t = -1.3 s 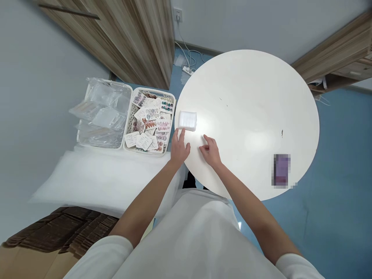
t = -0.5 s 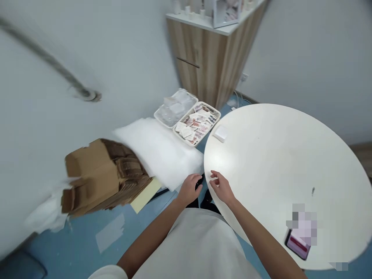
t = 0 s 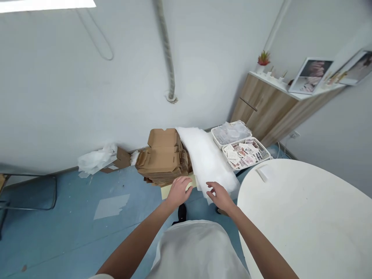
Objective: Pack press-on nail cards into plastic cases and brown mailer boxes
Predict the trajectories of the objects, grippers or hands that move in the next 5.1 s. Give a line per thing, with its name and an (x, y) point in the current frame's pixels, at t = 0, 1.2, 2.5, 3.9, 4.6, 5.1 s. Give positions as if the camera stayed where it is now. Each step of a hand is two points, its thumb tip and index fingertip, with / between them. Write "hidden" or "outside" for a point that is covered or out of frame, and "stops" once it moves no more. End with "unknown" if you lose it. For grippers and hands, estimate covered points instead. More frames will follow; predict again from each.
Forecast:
brown cardboard mailer box: (160, 153) (163, 152) (168, 150) (315, 270) (290, 252) (283, 244)
left hand: (191, 187)/(193, 182) (167, 170)/(165, 173) (159, 170)/(163, 169) (276, 242)/(270, 238) (276, 227)/(272, 225) (265, 221)/(269, 210)
right hand: (208, 192)/(206, 184) (172, 168)/(169, 165) (178, 156)/(183, 152) outside outside outside

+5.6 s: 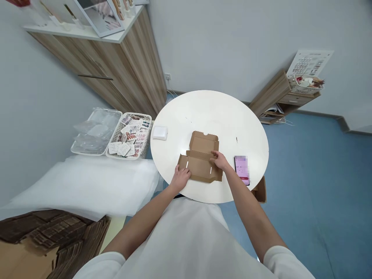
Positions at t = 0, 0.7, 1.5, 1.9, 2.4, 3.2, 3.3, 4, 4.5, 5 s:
brown cardboard mailer box: (201, 161) (202, 163) (198, 164) (198, 165) (197, 166) (195, 168) (195, 167) (198, 167) stops
left hand: (186, 176)/(192, 177) (189, 179)/(198, 158) (179, 174)/(172, 161) (180, 172)/(183, 165) (185, 169)/(184, 167) (187, 184)/(183, 161) (184, 189)/(187, 163) (187, 188)/(189, 163) stops
right hand: (212, 160)/(211, 152) (217, 168)/(210, 162) (201, 182)/(205, 162) (200, 183)/(204, 162) (198, 188)/(200, 165) (198, 189)/(200, 165) (198, 189)/(199, 165) (216, 179)/(216, 171) (211, 175)/(211, 172) (212, 177)/(212, 174)

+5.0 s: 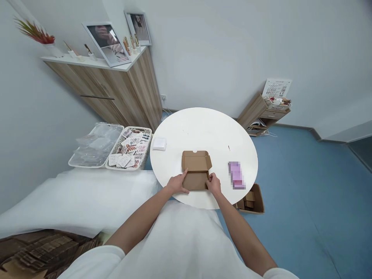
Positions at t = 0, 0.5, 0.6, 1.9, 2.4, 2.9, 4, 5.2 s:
brown cardboard mailer box: (196, 172) (199, 170) (199, 170) (206, 162) (206, 162) (206, 162) (206, 162) (205, 167)
white wrapped plastic case: (159, 143) (159, 143) (159, 143) (159, 143) (159, 143) (160, 145) (206, 174) (205, 174)
left hand: (188, 193)/(188, 169) (186, 181)/(182, 170) (186, 182)/(185, 175) (189, 170)/(186, 168) (159, 153)/(154, 147) (158, 150)/(156, 145) (201, 182)/(199, 174) (196, 184)/(201, 175)
right hand: (210, 182)/(209, 180) (210, 181)/(211, 178) (212, 181)/(211, 178) (217, 176)/(222, 168) (174, 157)/(175, 150) (164, 147)/(167, 144) (212, 181)/(211, 175) (219, 165)/(218, 163)

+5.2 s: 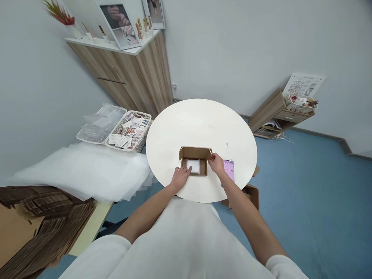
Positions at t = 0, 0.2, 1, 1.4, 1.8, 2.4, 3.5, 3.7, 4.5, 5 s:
brown cardboard mailer box: (195, 160) (195, 163) (193, 166) (191, 168) (194, 172) (190, 175) (193, 171) (193, 169) (193, 169) (191, 173)
left hand: (183, 175)/(191, 168) (189, 175)/(191, 168) (177, 165)/(180, 158) (182, 168)/(180, 168) (179, 175)/(175, 168) (174, 185)/(177, 170) (178, 164)/(181, 160) (178, 163)/(181, 161) (176, 165)/(182, 160) (177, 168)/(182, 162)
right hand: (210, 161)/(209, 159) (211, 165)/(210, 163) (209, 172)/(205, 159) (208, 174)/(206, 171) (203, 182)/(207, 177) (196, 185)/(197, 179) (203, 173)/(203, 169) (203, 171)/(200, 174) (202, 173)/(202, 168) (201, 174)/(203, 168)

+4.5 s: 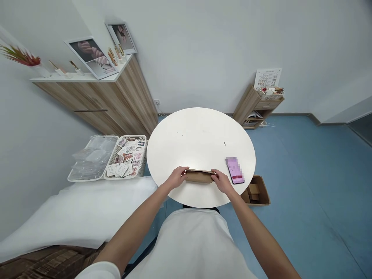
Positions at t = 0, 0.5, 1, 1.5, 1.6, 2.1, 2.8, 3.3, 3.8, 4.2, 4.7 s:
brown cardboard mailer box: (199, 176) (198, 181) (200, 181) (203, 182) (203, 185) (208, 195) (206, 194) (250, 192) (257, 188) (257, 188) hidden
left hand: (186, 176)/(190, 169) (188, 178)/(190, 171) (189, 179)/(188, 174) (190, 189)/(189, 181) (191, 191)/(188, 182) (194, 193)/(190, 185) (231, 191)/(222, 181) (292, 192)/(282, 177) (268, 191)/(259, 181) (230, 197)/(224, 188) (165, 225)/(162, 216)
right hand: (213, 176)/(211, 171) (212, 177)/(212, 171) (212, 182)/(212, 173) (212, 187)/(213, 182) (211, 191)/(213, 185) (216, 193)/(216, 186) (249, 200)/(248, 189) (301, 203)/(306, 200) (284, 202)/(280, 197) (247, 189)/(243, 185) (184, 218)/(181, 212)

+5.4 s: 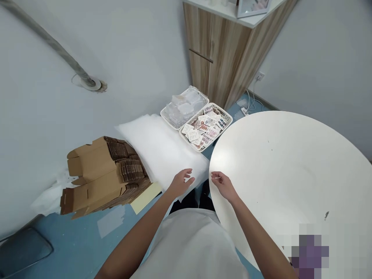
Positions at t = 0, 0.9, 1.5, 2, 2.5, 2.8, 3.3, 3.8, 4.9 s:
white card of dark red press-on nails: (194, 136) (193, 137) (195, 137) (227, 171) (299, 256) (311, 275) (296, 263) (279, 242) (285, 252)
left hand: (194, 179)/(193, 171) (189, 139)/(190, 132) (189, 137)/(191, 133) (218, 171)/(216, 172) (284, 246)/(277, 238) (296, 269)/(288, 258) (290, 261)/(284, 255) (273, 238)/(268, 234) (275, 257)/(288, 232)
right hand: (213, 179)/(212, 174) (196, 141)/(200, 137) (201, 138)/(202, 138) (239, 172)/(240, 168) (329, 276)/(320, 257) outside (309, 261)/(299, 247) (279, 262)/(298, 245) (285, 268)/(299, 246)

